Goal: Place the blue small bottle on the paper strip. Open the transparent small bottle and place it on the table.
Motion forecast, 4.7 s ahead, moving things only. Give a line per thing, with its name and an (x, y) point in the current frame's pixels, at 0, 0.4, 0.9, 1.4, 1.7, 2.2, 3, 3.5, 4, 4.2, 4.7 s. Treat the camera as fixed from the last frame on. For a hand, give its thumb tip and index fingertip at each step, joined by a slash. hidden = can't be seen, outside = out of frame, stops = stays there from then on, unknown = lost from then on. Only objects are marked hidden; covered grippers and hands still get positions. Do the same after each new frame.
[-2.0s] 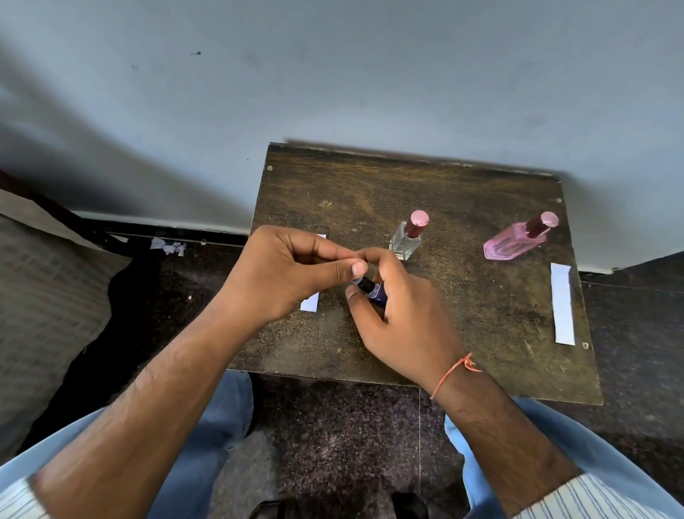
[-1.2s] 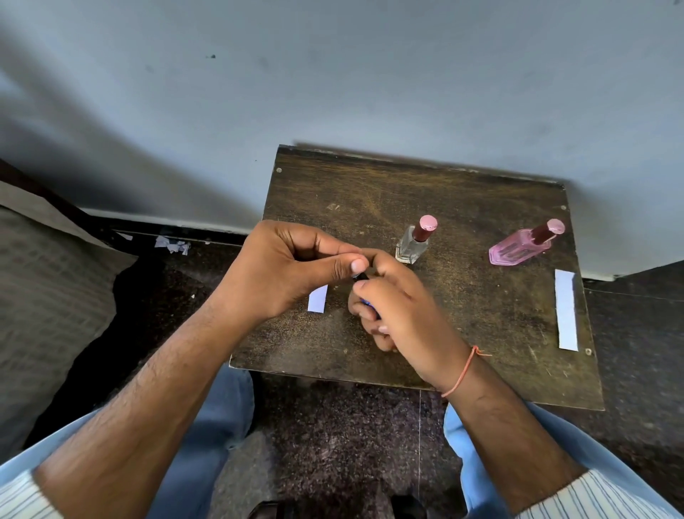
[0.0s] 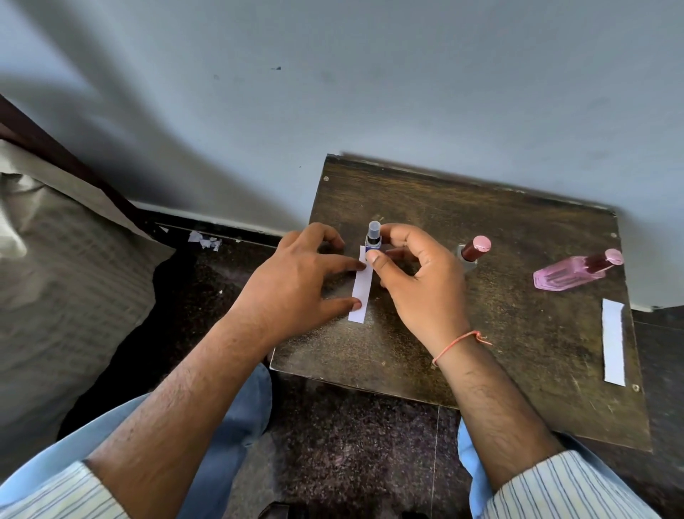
small transparent glass bottle: (466, 258) (466, 258) (466, 258) (466, 258) (466, 258) (466, 258) (476, 264) (475, 294) (490, 287) (494, 283) (474, 267)
shiny pink bottle cap: (478, 247) (478, 247) (478, 247) (478, 247) (478, 247) (478, 247) (482, 249) (488, 259) (491, 264) (472, 303) (433, 333)
left hand: (362, 302)/(366, 256) (360, 304)/(367, 257) (360, 307)/(367, 262) (367, 291)/(363, 284) (388, 294)/(385, 291) (445, 298)/(436, 295) (467, 268)/(455, 227) (481, 264)/(479, 246) (480, 275)/(481, 257) (462, 314)/(470, 292) (432, 344)/(436, 319)
right hand: (375, 253)/(375, 233) (378, 253)/(380, 233) (374, 252)/(378, 231) (379, 267)/(386, 230) (399, 283)/(402, 254) (454, 299)/(454, 285) (468, 277)/(481, 239) (472, 293)/(479, 268) (486, 291)/(495, 267) (494, 290)/(502, 262) (475, 277)/(481, 250)

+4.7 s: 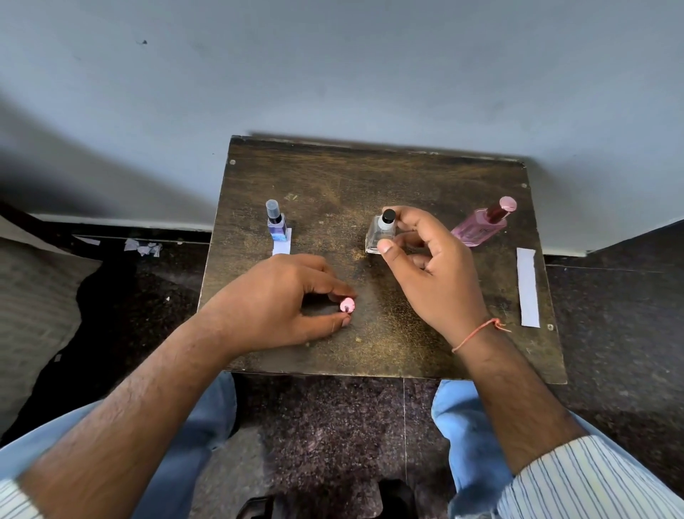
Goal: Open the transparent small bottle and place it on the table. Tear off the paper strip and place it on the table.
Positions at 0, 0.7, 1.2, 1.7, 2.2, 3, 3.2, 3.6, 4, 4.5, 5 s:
bundle of white paper strips: (528, 287) (528, 287) (526, 281) (546, 290) (485, 292) (424, 294) (428, 290) (424, 289) (414, 285) (409, 286) (418, 289)
left hand: (349, 317)/(354, 292) (404, 296)/(399, 281) (448, 306)/(429, 313) (451, 302)/(433, 311) (423, 281)/(403, 303) (394, 293)/(399, 289) (397, 286)/(399, 285) (404, 294)/(410, 287) (398, 287)/(406, 282) (391, 286)/(391, 287) (386, 277)/(410, 262)
right hand: (386, 244)/(387, 216) (425, 253)/(421, 245) (501, 269)/(517, 259) (528, 281)/(547, 267) (488, 294)/(483, 270) (425, 285)/(424, 267) (431, 282)/(429, 264) (430, 281)/(428, 262) (419, 283)/(418, 251) (409, 288)/(408, 260) (418, 294)/(406, 271)

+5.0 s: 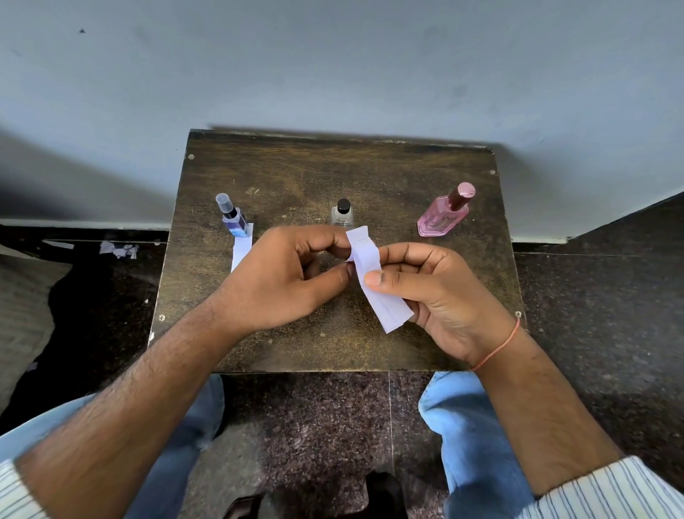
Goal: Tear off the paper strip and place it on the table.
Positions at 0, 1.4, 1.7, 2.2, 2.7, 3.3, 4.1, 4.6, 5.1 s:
bundle of white paper strips: (377, 280) (381, 297) (379, 288) (382, 284) (372, 302) (356, 293) (375, 312) (379, 302) (413, 290)
single white paper strip: hidden (339, 300) (342, 290) (338, 280) (350, 261) (327, 260) (331, 265) (329, 258) (355, 240)
left hand: (346, 269)/(368, 252) (358, 288)/(362, 287) (353, 280)/(357, 283) (359, 270)/(355, 278) (354, 268)/(368, 252) (354, 259)/(362, 244) (357, 267)/(372, 249) (354, 256)/(366, 244) (349, 247)/(359, 240)
right hand: (373, 285)/(364, 262) (379, 267)/(371, 270) (381, 261)/(378, 265) (382, 271)/(383, 248) (371, 287)/(368, 263) (365, 275)/(363, 279) (366, 284)/(354, 282) (378, 271)/(374, 273) (416, 257)/(408, 258)

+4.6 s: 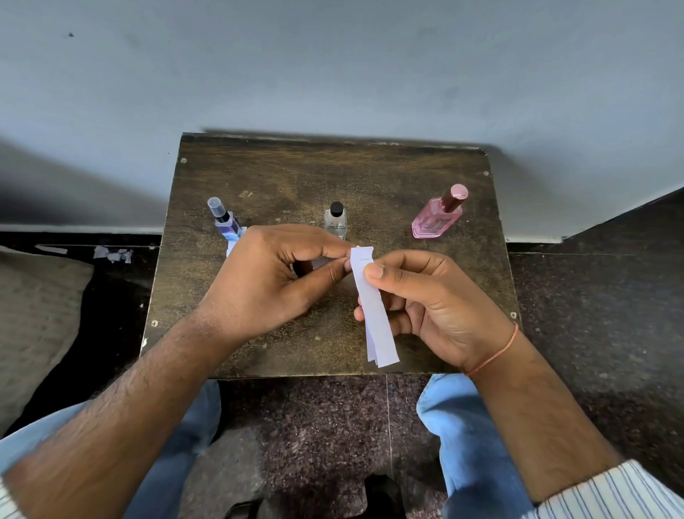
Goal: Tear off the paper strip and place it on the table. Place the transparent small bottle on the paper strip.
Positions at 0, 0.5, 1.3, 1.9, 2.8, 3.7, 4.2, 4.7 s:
small transparent glass bottle: (335, 223) (335, 223) (335, 223) (335, 223) (335, 223) (359, 244) (408, 262) (365, 264)
bundle of white paper strips: (373, 306) (405, 293) (485, 287) (483, 287) stops
single white paper strip: (323, 262) (349, 243) (336, 279) (300, 258) (285, 215) (278, 223) (299, 235) (300, 240)
left hand: (348, 259)/(359, 247) (343, 250)/(353, 243) (347, 266)/(359, 236) (309, 251)/(315, 209) (277, 229)/(307, 210) (284, 213)/(293, 241) (300, 215)/(330, 227) (304, 222)/(318, 220)
right hand: (372, 274)/(368, 276) (409, 261)/(402, 261) (477, 268)/(485, 266) (405, 270)/(429, 286) (337, 243)/(347, 198) (368, 245)/(356, 224) (409, 238)/(360, 246) (355, 266)/(346, 237)

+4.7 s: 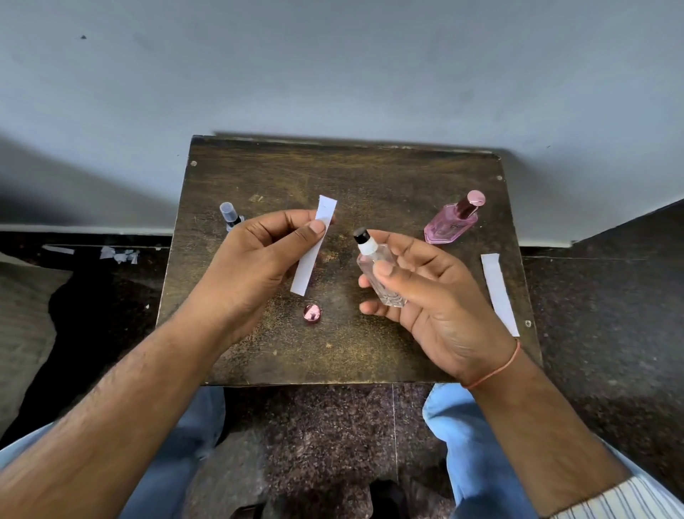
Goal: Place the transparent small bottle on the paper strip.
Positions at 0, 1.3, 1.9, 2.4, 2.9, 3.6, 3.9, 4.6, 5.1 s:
small transparent glass bottle: (382, 272) (401, 274) (405, 284) (394, 289) (403, 284) (404, 285) (406, 284) (408, 268) (393, 259)
single white paper strip: (313, 246) (331, 264) (341, 267) (347, 272) (347, 274) (345, 273) (344, 274) (344, 271) (343, 277)
left hand: (318, 228)/(332, 226) (336, 257)/(338, 242) (345, 259)/(329, 224) (348, 269)/(345, 231) (349, 270)/(346, 229) (349, 269)/(346, 228) (348, 268)/(346, 228) (344, 267)/(344, 235) (327, 257)/(327, 242)
right hand: (370, 274)/(361, 244) (386, 248)/(363, 251) (396, 223)/(375, 277) (386, 246)/(368, 255) (400, 240)/(377, 237) (398, 235)/(376, 238) (404, 234)/(378, 241) (363, 255)/(365, 262) (353, 256)/(357, 262)

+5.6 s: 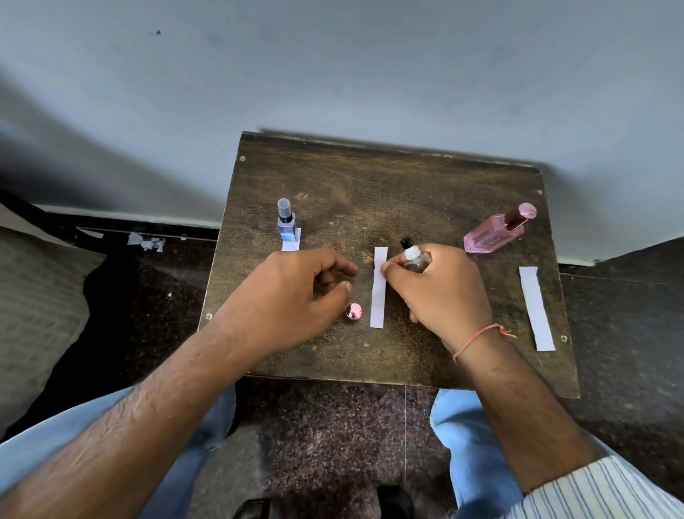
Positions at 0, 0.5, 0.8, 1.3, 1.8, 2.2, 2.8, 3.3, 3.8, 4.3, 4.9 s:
small transparent glass bottle: (418, 261) (413, 254) (412, 262) (406, 284) (407, 280) (418, 285) (435, 287) (440, 283) (412, 261) (403, 231) (388, 230)
shiny pink bottle cap: (354, 311) (354, 311) (354, 311) (360, 305) (363, 283) (385, 253) (413, 268) (414, 259) (385, 244) (417, 208) (404, 209)
left hand: (345, 285)/(356, 272) (329, 310)/(348, 277) (350, 335)/(365, 282) (361, 318)/(370, 291) (363, 297)/(370, 272) (382, 269)/(381, 242) (413, 281)/(410, 255) (415, 279)/(424, 246) (390, 286)/(400, 238) (357, 315)/(359, 292) (352, 307)/(354, 290)
right hand: (389, 259)/(400, 276) (391, 251)/(403, 269) (384, 258)/(393, 252) (377, 278)/(379, 247) (379, 276)/(382, 240) (387, 284)/(397, 242) (403, 284)/(416, 234) (404, 290)/(416, 248) (401, 274)/(401, 244) (401, 242)/(406, 214) (386, 242)/(396, 208)

